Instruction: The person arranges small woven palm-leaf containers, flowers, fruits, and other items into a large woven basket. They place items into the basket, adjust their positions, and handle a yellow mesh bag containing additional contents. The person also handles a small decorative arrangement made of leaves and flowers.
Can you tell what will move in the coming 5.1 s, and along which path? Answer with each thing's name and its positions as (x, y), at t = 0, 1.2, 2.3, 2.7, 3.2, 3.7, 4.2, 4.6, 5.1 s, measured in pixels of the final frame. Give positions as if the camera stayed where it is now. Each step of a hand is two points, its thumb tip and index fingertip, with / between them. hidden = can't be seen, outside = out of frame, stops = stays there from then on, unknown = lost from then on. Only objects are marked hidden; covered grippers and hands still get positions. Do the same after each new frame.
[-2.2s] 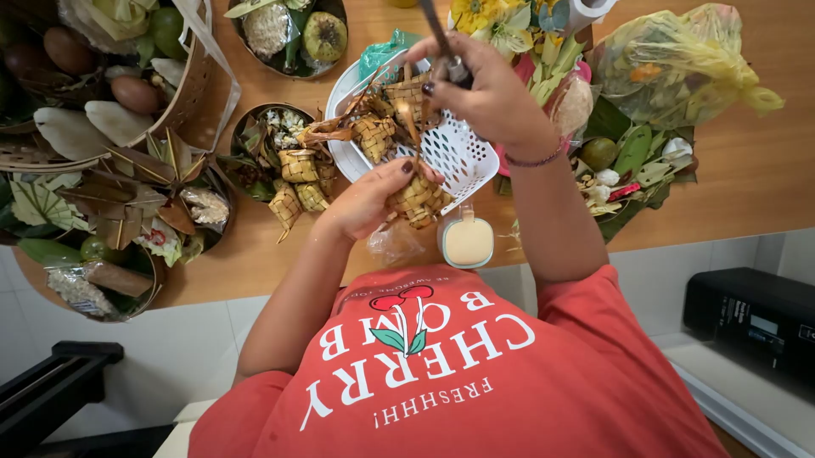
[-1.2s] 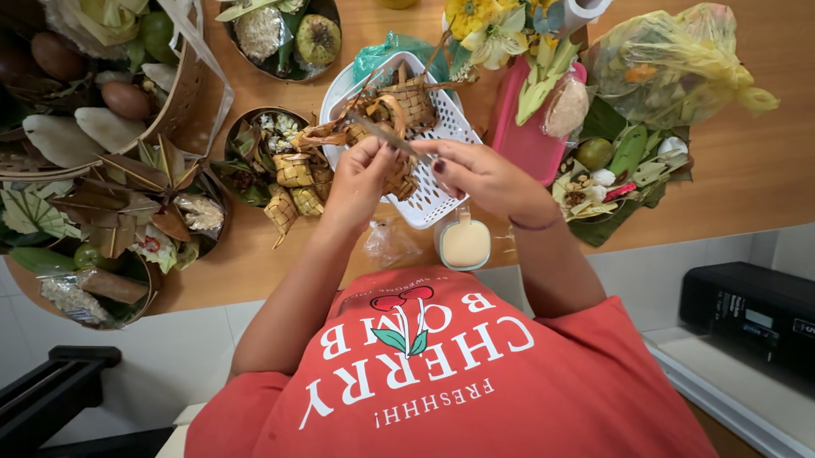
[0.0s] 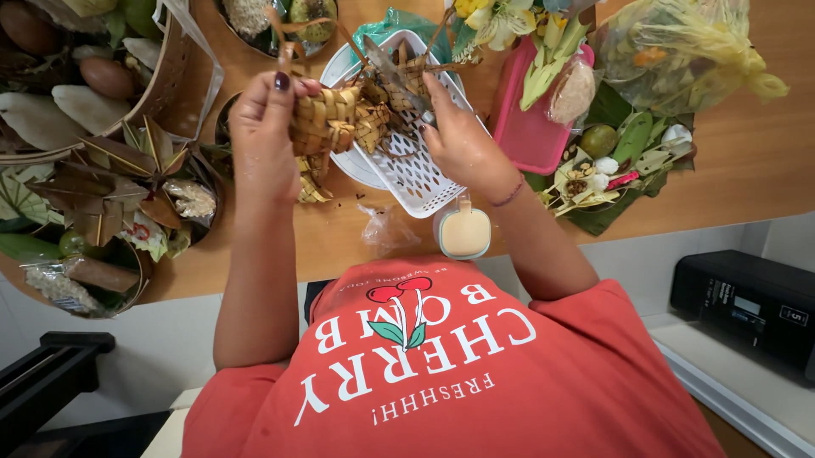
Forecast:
black-handled knife: (415, 99) (428, 147) stops
large woven palm-leaf packet: (323, 121) (280, 108) (311, 117) (318, 127) (349, 143) (375, 151) (369, 147) (370, 146) (334, 139)
small woven palm-leaf packet: hidden hidden (462, 103) (465, 113) (462, 105) (485, 104) (537, 64) (552, 57) (460, 111)
left hand: (285, 81)/(302, 94) (223, 75)/(243, 84) (265, 79)/(283, 93) (280, 90)/(295, 104) (322, 107)/(337, 124) (378, 105)/(390, 126) (368, 98)/(380, 117) (370, 94)/(381, 112) (315, 97)/(322, 112)
right hand: (426, 126)/(428, 73) (374, 85)/(395, 88) (461, 75)/(451, 71) (462, 68)/(454, 95) (449, 47)/(484, 98) (474, 47)/(469, 75) (534, 1)/(535, 10) outside (446, 78)/(439, 96)

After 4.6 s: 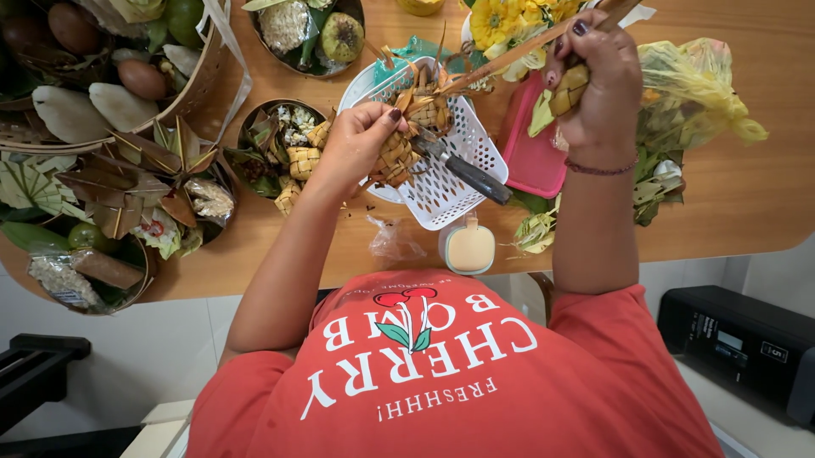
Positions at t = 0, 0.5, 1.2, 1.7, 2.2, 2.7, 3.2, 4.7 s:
black-handled knife: (451, 160) (451, 160) (448, 152) (494, 159) (406, 154) (405, 164) (390, 174) (446, 124)
large woven palm-leaf packet: (392, 159) (360, 149) (357, 151) (368, 169) (392, 201) (394, 207) (396, 221) hidden
small woven palm-leaf packet: (568, 89) (481, 131) hidden hidden hidden hidden hidden hidden
left hand: (397, 111)/(405, 129) (347, 111)/(352, 124) (325, 113)/(328, 118) (340, 126)/(353, 137) (392, 159)/(402, 174) (397, 170)/(407, 185) (400, 177)/(407, 195) (390, 204)/(384, 185)
right hand: (572, 38)/(575, 38) (470, 101)/(463, 116) (477, 168)/(466, 162) (506, 177)/(498, 167) (438, 168)/(408, 155) (427, 172)/(401, 158) (425, 186)/(409, 168) (444, 146)/(436, 124)

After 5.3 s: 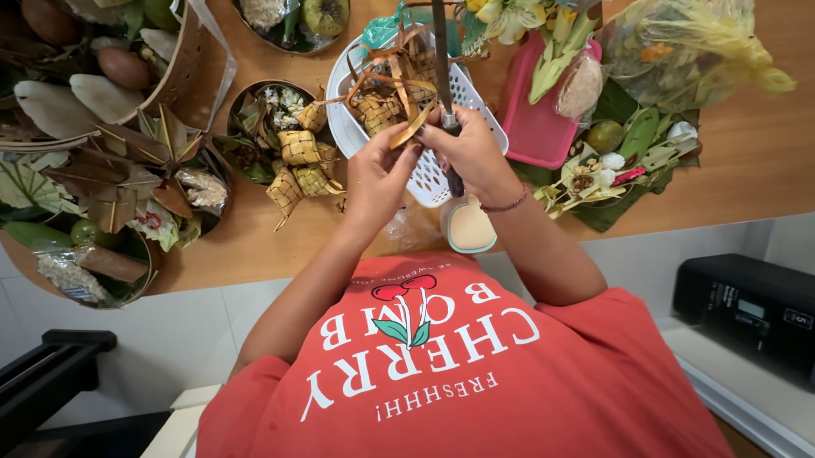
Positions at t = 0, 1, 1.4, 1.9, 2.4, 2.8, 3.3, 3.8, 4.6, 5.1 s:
black-handled knife: (447, 108) (409, 132) (410, 132) (404, 145) (414, 109) (420, 126) stops
large woven palm-leaf packet: hidden hidden hidden hidden (364, 197) (364, 197) (357, 201) (316, 246) (180, 269) (161, 277)
small woven palm-leaf packet: hidden hidden hidden hidden (358, 149) (317, 160) (307, 197) (161, 274) (149, 286) (258, 256)
left hand: (415, 149)/(405, 122) (401, 144)/(408, 139) (403, 145)/(416, 146) (408, 151)/(415, 163) (343, 134)/(368, 118) (325, 168)/(318, 139) (309, 210)/(304, 179) (168, 283)/(166, 256) (152, 297)/(124, 272) (164, 296)/(141, 269)
right hand: (418, 132)/(424, 131) (430, 143)/(402, 125) (430, 143)/(407, 122) (425, 157)/(400, 139) (436, 147)/(434, 87) (411, 170)/(401, 138) (370, 213)/(360, 198) (328, 254)/(323, 240) (163, 288)/(168, 264) (244, 250)/(248, 239)

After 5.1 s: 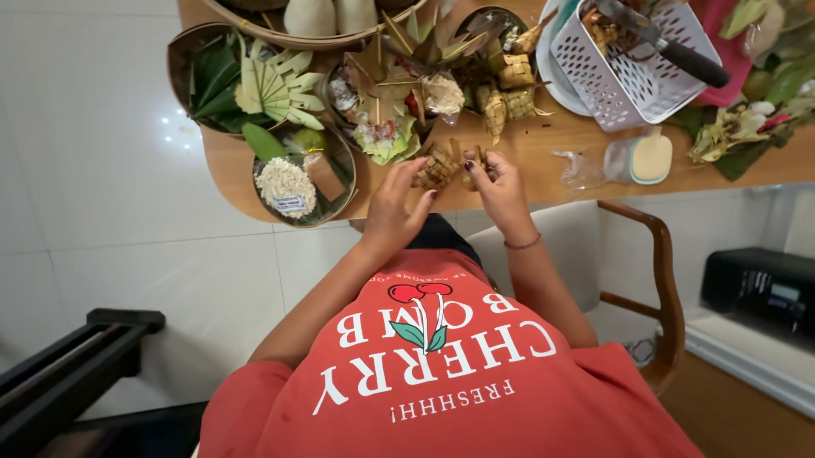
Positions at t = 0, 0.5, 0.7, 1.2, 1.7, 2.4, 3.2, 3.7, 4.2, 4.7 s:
large woven palm-leaf packet: (438, 167) (439, 167) (436, 169) (437, 170) (434, 180) (421, 179) (402, 185) (400, 189) (397, 190) (395, 177)
small woven palm-leaf packet: (479, 170) (460, 165) hidden hidden hidden hidden hidden hidden hidden hidden
short wrapped brown cake: (325, 176) (325, 176) (325, 176) (325, 176) (325, 176) (325, 176) (325, 176) (325, 176) (308, 171) (316, 168)
left hand: (430, 190)/(425, 156) (422, 190)/(423, 160) (417, 188)/(416, 158) (399, 182)/(393, 154) (398, 181)/(391, 152) (298, 181)/(239, 141) (323, 183)/(233, 160) (331, 173)/(297, 151) (319, 172)/(301, 168) (321, 163)/(283, 140)
right hand: (469, 163)/(467, 156) (446, 186)/(457, 156) (444, 193)/(455, 157) (433, 188)/(448, 156) (443, 186)/(445, 171) (434, 191)/(427, 160) (415, 195)/(409, 159) (409, 200)/(405, 171) (406, 201)/(403, 172) (411, 192)/(401, 146)

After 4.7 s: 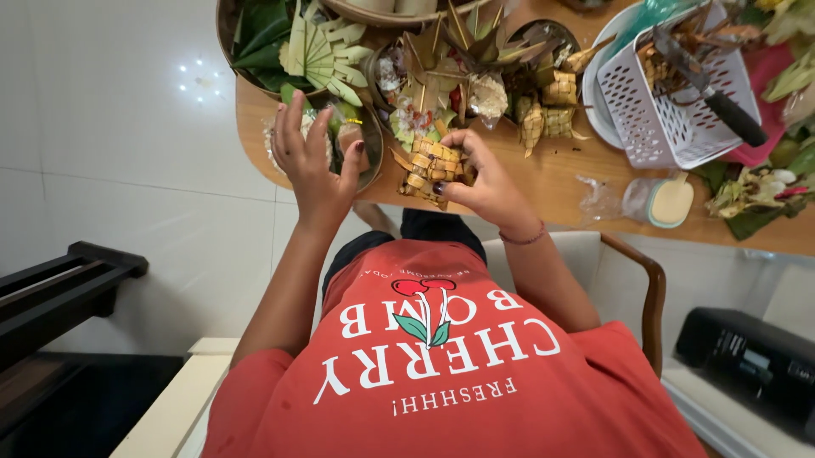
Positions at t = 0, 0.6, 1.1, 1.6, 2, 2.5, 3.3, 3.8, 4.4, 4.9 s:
large woven palm-leaf packet: (432, 170) (406, 8) outside outside outside outside outside outside stops
small woven palm-leaf packet: hidden (387, 46) hidden hidden hidden hidden hidden hidden hidden outside
left hand: (362, 141)/(331, 110) (398, 42)/outside outside outside outside outside outside outside outside outside
right hand: (445, 188)/(444, 141) (420, 35)/outside outside outside outside outside outside outside outside outside

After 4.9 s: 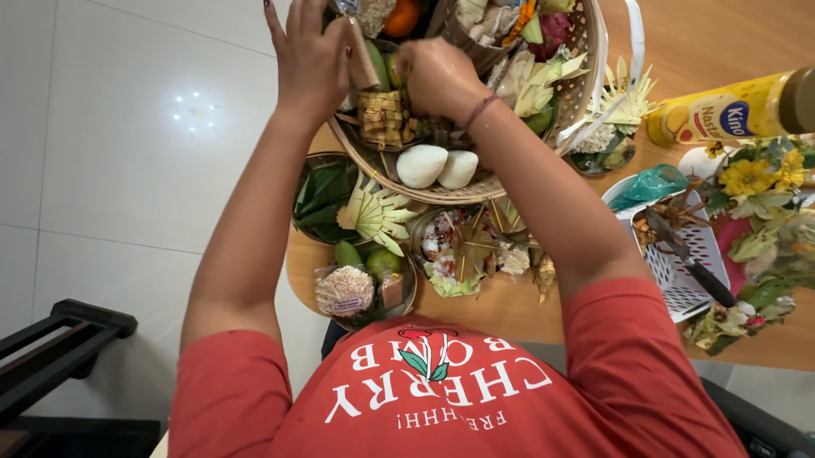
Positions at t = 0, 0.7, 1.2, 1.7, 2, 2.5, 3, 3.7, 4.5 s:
left hand: (341, 46)/(348, 34) (373, 72)/(351, 11) (376, 65)/(360, 12) (369, 32)/outside (367, 32)/(369, 5) (364, 51)/(361, 21) (377, 100)/(373, 67) (506, 312)/(516, 325) (603, 338)/(596, 370)
right hand: (433, 82)/(398, 80) (379, 59)/(382, 40) (388, 67)/(385, 42) (395, 64)/(393, 44) (392, 64)/(388, 38) (384, 60)/(382, 32) (422, 103)/(419, 64) (503, 325)/(491, 310) (532, 442)/(514, 430)

